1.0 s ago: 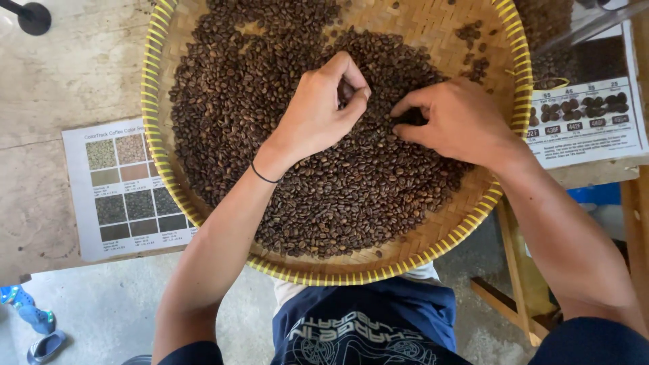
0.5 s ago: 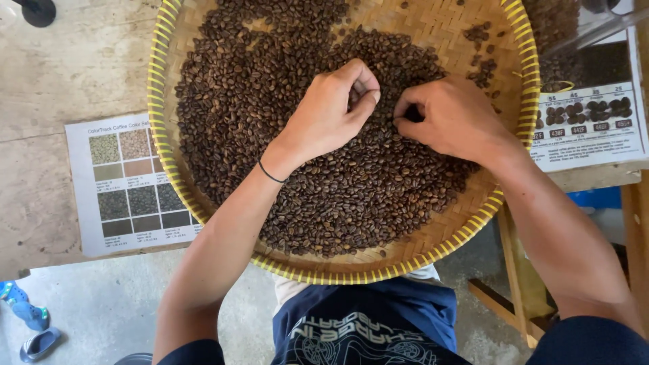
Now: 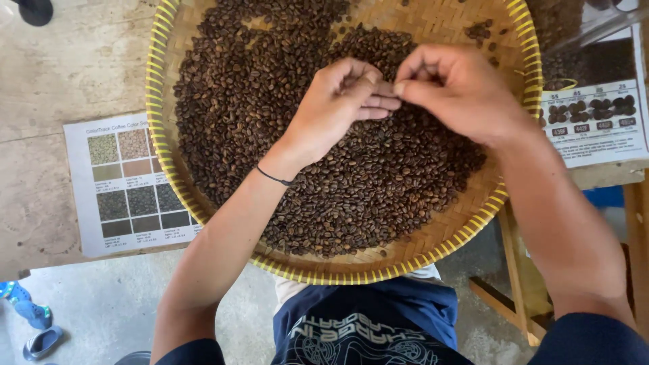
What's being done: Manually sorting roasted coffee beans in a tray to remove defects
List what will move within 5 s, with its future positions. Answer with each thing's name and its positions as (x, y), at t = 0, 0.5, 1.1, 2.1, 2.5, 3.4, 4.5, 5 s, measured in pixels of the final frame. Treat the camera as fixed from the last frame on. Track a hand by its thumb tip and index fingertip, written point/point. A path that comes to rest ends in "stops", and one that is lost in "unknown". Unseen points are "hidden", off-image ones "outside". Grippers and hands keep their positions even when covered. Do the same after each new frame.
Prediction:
left hand: (372, 84)/(383, 84) (335, 75)/(351, 76) (314, 52)/(311, 73) (307, 66)/(304, 79) (296, 47)/(288, 70) (266, 31)/(268, 67) (298, 56)/(290, 78) (326, 124)/(311, 98)
right hand: (404, 93)/(399, 95) (351, 92)/(341, 91) (388, 151)/(382, 139) (339, 93)/(334, 87) (336, 150)/(332, 146) (339, 134)/(316, 118) (383, 52)/(372, 51) (351, 82)/(341, 80)

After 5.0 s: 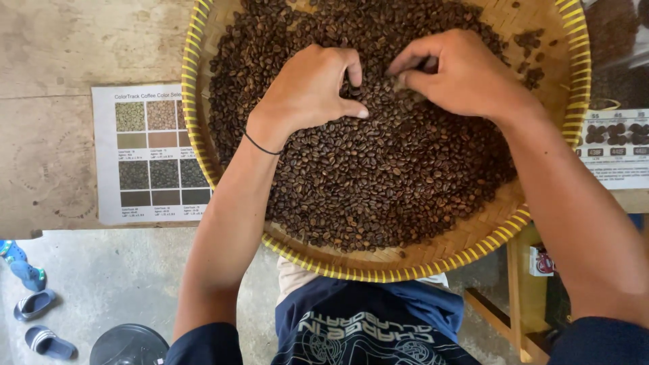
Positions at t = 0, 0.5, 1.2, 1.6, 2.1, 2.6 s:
left hand: (367, 117)/(355, 88) (367, 113)/(360, 96) (339, 104)/(358, 102) (362, 105)/(368, 102) (355, 43)/(359, 58) (345, 38)/(357, 33)
right hand: (403, 76)/(391, 73) (408, 65)/(398, 61) (380, 115)/(374, 107) (384, 115)/(382, 109) (394, 54)/(391, 39) (391, 33)/(389, 32)

